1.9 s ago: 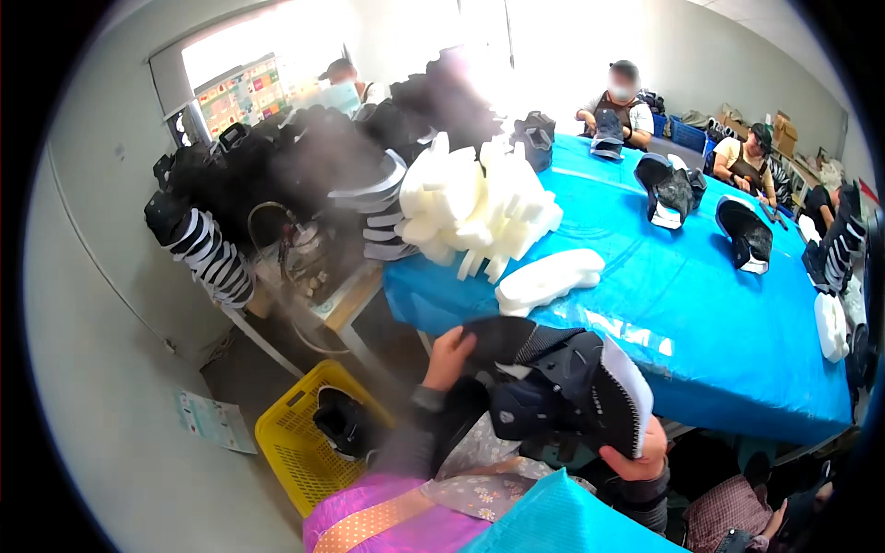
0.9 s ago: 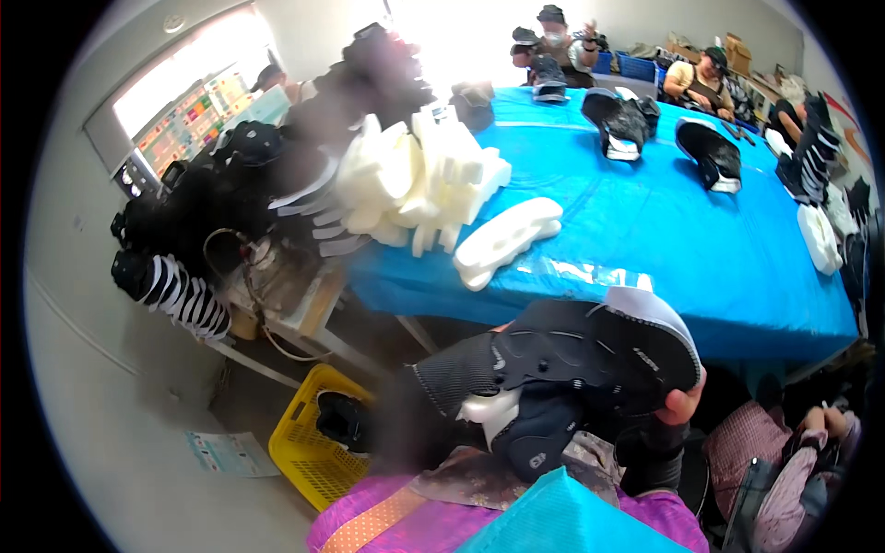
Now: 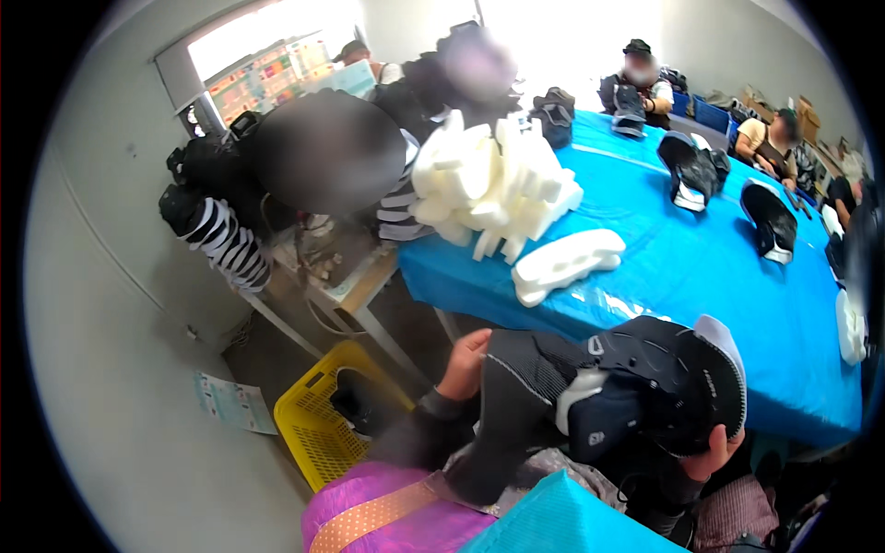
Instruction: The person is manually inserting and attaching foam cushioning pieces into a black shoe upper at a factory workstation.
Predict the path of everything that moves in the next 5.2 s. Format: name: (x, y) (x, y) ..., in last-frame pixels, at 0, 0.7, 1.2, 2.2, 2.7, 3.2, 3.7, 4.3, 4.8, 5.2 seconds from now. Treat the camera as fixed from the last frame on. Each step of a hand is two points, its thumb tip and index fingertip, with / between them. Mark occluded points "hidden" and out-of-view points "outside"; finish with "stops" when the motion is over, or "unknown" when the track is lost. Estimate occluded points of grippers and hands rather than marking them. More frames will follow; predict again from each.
black shoe upper: (615, 390) (630, 378) (643, 376) (584, 407) (612, 419) (609, 386) (576, 392) (581, 398) stops
white foam cushioning piece: (578, 394) (595, 366) (620, 371) (597, 386) (584, 394) (609, 347) hidden hidden hidden hidden
left hand: (491, 338)/(508, 339) (510, 360)/(536, 359) (556, 387)/(578, 366) (565, 437)/(584, 459) (578, 464)/(611, 501) (580, 424)/(591, 419) (562, 411)/(578, 392) (581, 391)/(586, 383) (592, 385)/(583, 382) (587, 382)/(587, 376)
right hand: (719, 433)/(726, 397) (732, 405)/(733, 386) (748, 421)/(742, 383) (621, 429)/(614, 412) (605, 450)/(603, 419) (625, 422)/(623, 406) (593, 421)/(600, 394) (595, 401)/(600, 400) (593, 390)/(592, 404) (589, 389)/(593, 402)

